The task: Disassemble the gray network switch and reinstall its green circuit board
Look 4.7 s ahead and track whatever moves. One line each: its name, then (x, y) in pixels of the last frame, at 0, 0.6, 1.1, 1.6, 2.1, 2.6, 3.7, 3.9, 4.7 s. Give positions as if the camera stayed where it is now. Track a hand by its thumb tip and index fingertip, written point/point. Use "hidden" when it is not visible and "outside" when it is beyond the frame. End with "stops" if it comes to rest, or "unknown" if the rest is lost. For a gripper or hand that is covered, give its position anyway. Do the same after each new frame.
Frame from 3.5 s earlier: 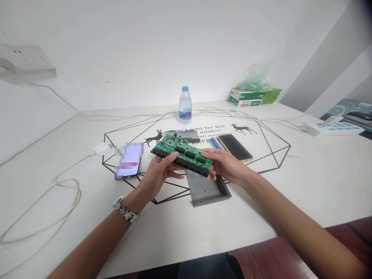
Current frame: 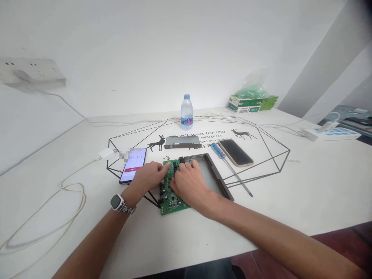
green circuit board: (175, 186) (180, 189) (182, 190) (181, 192) (184, 193) (187, 190) (205, 179) (205, 180) (204, 177)
left hand: (171, 164)/(160, 178) (171, 165)/(160, 177) (170, 159)/(163, 164) (198, 157)/(194, 160) (197, 156)/(193, 160) (196, 155)/(189, 162) (194, 156)/(193, 161) stops
right hand: (175, 176)/(179, 181) (179, 178)/(184, 185) (181, 179)/(185, 184) (182, 181)/(185, 183) (183, 182)/(186, 184) (187, 180)/(191, 185) (205, 173)/(210, 176) stops

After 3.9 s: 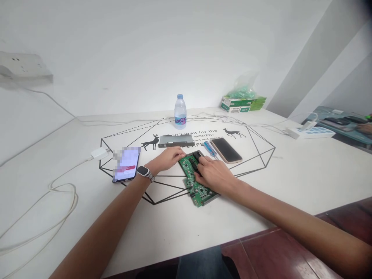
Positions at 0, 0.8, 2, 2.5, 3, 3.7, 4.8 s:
blue-handled screwdriver: (216, 157) (216, 157) (216, 157) (215, 155) (218, 157) (218, 157) (208, 132)
left hand: (187, 155)/(185, 160) (185, 153)/(185, 158) (184, 153)/(184, 160) (180, 151)/(182, 154) (158, 156)/(159, 156) (165, 157)/(163, 159) (177, 168)/(183, 159)
right hand: (197, 171)/(201, 174) (195, 170)/(201, 173) (196, 163)/(201, 166) (210, 158)/(214, 161) (229, 167)/(230, 163) (235, 168)/(236, 168) (193, 142)/(193, 149)

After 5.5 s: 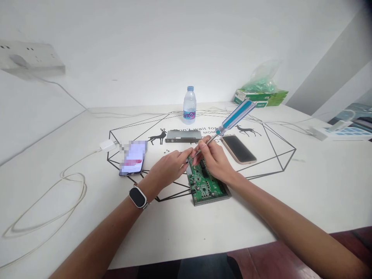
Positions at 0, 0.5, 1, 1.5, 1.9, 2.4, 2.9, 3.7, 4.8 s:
blue-handled screwdriver: (220, 132) (222, 127) (220, 113) (217, 119) (213, 121) (207, 122) (206, 120) (212, 120) (211, 121)
small dark screw: (191, 157) (192, 155) (197, 151) (205, 149) (204, 150) (203, 151) (203, 152) (203, 151) hidden
left hand: (185, 164)/(191, 152) (187, 162)/(195, 150) (193, 159)/(194, 145) (190, 159)/(190, 153) (190, 160)/(190, 155) (192, 163)/(194, 159) (202, 173)/(204, 164) (211, 189)/(206, 163) (206, 148)/(205, 149)
right hand: (201, 142)/(198, 151) (201, 139)/(199, 144) (201, 127)/(203, 136) (205, 128)/(207, 138) (202, 132)/(206, 139) (201, 140)/(203, 143) (201, 139)/(200, 139) (204, 137)/(203, 137) (205, 138)/(201, 137)

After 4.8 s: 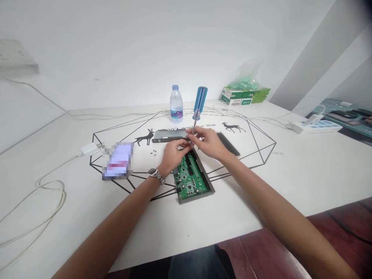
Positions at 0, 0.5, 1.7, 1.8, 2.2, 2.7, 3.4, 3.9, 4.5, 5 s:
right hand: (190, 137)/(187, 136) (189, 136)/(187, 137) (189, 136)/(188, 136) (189, 136)/(187, 137) (187, 135)/(192, 139) (188, 134)/(188, 136) (189, 134)/(189, 135) (188, 134)/(193, 136) (186, 132)/(189, 134) (186, 116)/(190, 114)

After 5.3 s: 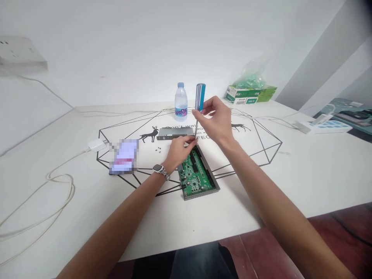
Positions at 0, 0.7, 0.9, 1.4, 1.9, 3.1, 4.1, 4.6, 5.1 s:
blue-handled screwdriver: (198, 117) (198, 117) (197, 117) (196, 117) (197, 118) (192, 131) (196, 131) (201, 129) (198, 131)
left hand: (197, 140)/(198, 142) (197, 141)/(199, 143) (196, 141)/(199, 144) (196, 141)/(199, 144) (197, 141)/(199, 145) (152, 148)/(157, 149) (158, 156)/(160, 150) (165, 154)/(163, 158) (162, 158)/(159, 163)
right hand: (194, 111)/(199, 107) (192, 115)/(190, 118) (193, 118)/(192, 120) (191, 115)/(189, 117) (193, 115)/(196, 121) (183, 131)/(186, 133) (189, 130)/(192, 132) (195, 129)/(198, 132) (191, 132)/(195, 134)

